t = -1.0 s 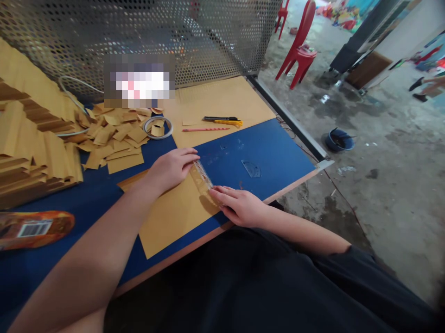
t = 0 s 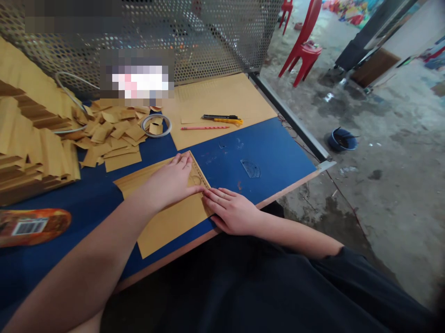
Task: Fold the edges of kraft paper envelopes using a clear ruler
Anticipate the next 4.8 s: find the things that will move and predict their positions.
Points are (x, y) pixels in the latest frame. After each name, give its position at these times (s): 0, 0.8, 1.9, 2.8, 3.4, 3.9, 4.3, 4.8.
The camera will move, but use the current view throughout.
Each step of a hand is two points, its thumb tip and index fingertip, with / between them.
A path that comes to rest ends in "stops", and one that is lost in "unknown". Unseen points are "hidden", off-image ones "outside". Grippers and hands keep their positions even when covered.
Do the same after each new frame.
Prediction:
right hand: (212, 217)/(201, 201) (213, 214)/(203, 205) (214, 175)/(206, 174) (197, 142)/(191, 142) (206, 159)/(195, 163) (214, 176)/(207, 179) (228, 207)/(221, 207) (252, 174)/(236, 173)

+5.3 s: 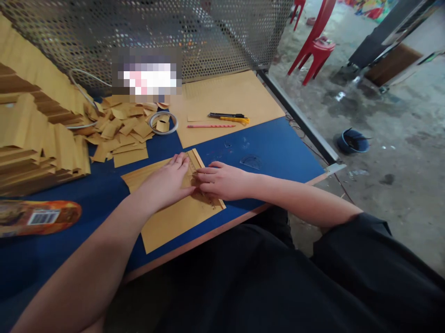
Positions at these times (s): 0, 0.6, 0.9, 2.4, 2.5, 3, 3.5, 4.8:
left hand: (195, 186)/(186, 158) (204, 189)/(193, 157) (206, 194)/(193, 160) (212, 199)/(196, 159) stops
right hand: (206, 191)/(203, 189) (214, 188)/(206, 173) (217, 195)/(207, 174) (216, 204)/(200, 176) (217, 204)/(201, 176) (214, 200)/(200, 176) stops

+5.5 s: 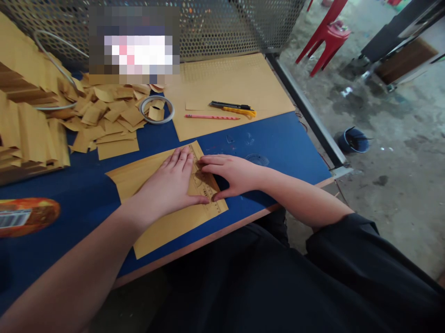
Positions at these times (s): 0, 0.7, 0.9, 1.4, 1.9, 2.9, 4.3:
small clear plastic piece: (258, 161) (254, 159) (248, 157) (212, 153) hidden hidden hidden
left hand: (209, 200)/(191, 153) (210, 199)/(192, 152) (210, 199)/(192, 152) (212, 199)/(193, 152) (213, 199)/(194, 152) (212, 198)/(194, 156) (203, 191)/(192, 152)
right hand: (213, 201)/(199, 175) (256, 162)/(258, 155) (245, 159)/(247, 152) (209, 150)/(203, 144) (197, 140)/(193, 143) (190, 145)/(190, 143) (213, 193)/(210, 190)

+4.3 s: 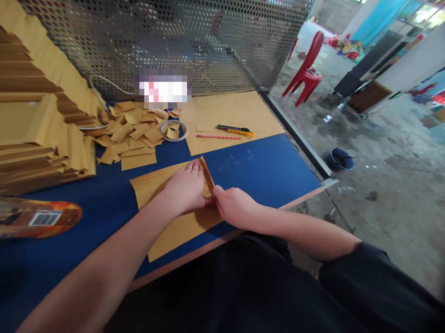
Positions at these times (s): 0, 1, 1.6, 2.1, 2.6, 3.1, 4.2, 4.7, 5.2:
clear plastic ruler: (208, 189) (209, 194) (209, 191) (207, 195) (203, 202) (219, 172) (208, 188) stops
left hand: (210, 199)/(200, 165) (213, 205)/(201, 167) (212, 204)/(200, 166) (201, 183)/(197, 176) (191, 167)/(195, 162) (195, 171)/(204, 153) (208, 190)/(203, 168) (211, 205)/(201, 169) (214, 206)/(204, 170)
right hand: (220, 200)/(217, 198) (205, 173)/(204, 172) (231, 190)/(230, 190) (238, 184)/(234, 181) (229, 251)/(216, 246) (243, 196)/(233, 185) (217, 226)/(212, 216) (223, 217)/(214, 214) (234, 156)/(230, 151)

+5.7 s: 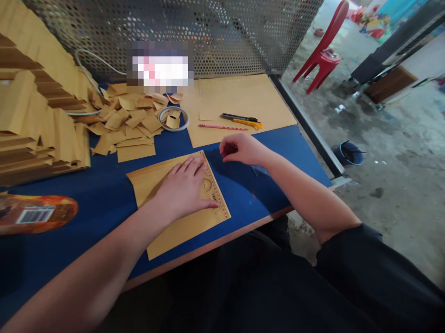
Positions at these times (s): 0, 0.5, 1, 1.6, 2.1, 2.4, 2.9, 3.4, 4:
clear plastic ruler: (211, 186) (212, 186) (212, 187) (212, 187) (212, 186) (212, 186) (211, 185) (211, 185) (201, 189)
left hand: (217, 202)/(209, 164) (218, 203)/(210, 166) (218, 203)/(209, 166) (216, 203)/(205, 166) (216, 203)/(206, 167) (215, 202)/(204, 164) (211, 199)/(205, 165) (215, 201)/(204, 163) (205, 203)/(196, 165)
right hand: (225, 160)/(222, 155) (212, 161)/(208, 159) (207, 153)/(205, 149) (211, 155)/(207, 159) (215, 166)/(214, 173) (220, 173)/(218, 181) (226, 196)/(226, 203) (236, 223)/(240, 231) (236, 155)/(228, 149)

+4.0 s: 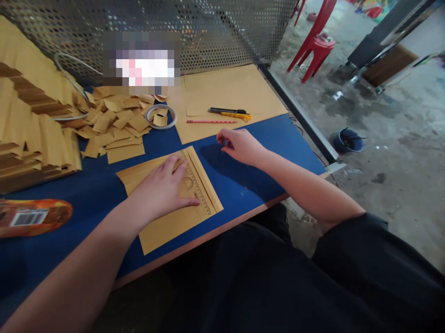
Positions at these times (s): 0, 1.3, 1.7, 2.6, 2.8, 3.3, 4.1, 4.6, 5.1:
clear plastic ruler: (194, 185) (202, 184) stops
small clear plastic piece: (249, 159) (249, 159) (249, 159) (249, 159) (249, 159) (249, 159) (249, 158) (249, 158) (216, 167)
left hand: (198, 198)/(187, 162) (208, 199)/(193, 161) (210, 199)/(194, 160) stops
right hand: (226, 148)/(218, 144) (207, 198)/(197, 177) (208, 198)/(196, 177) (207, 196)/(196, 176) (207, 196)/(196, 177) (208, 196)/(196, 176) (216, 172)/(208, 161) (243, 165)/(246, 153) (211, 166)/(206, 158)

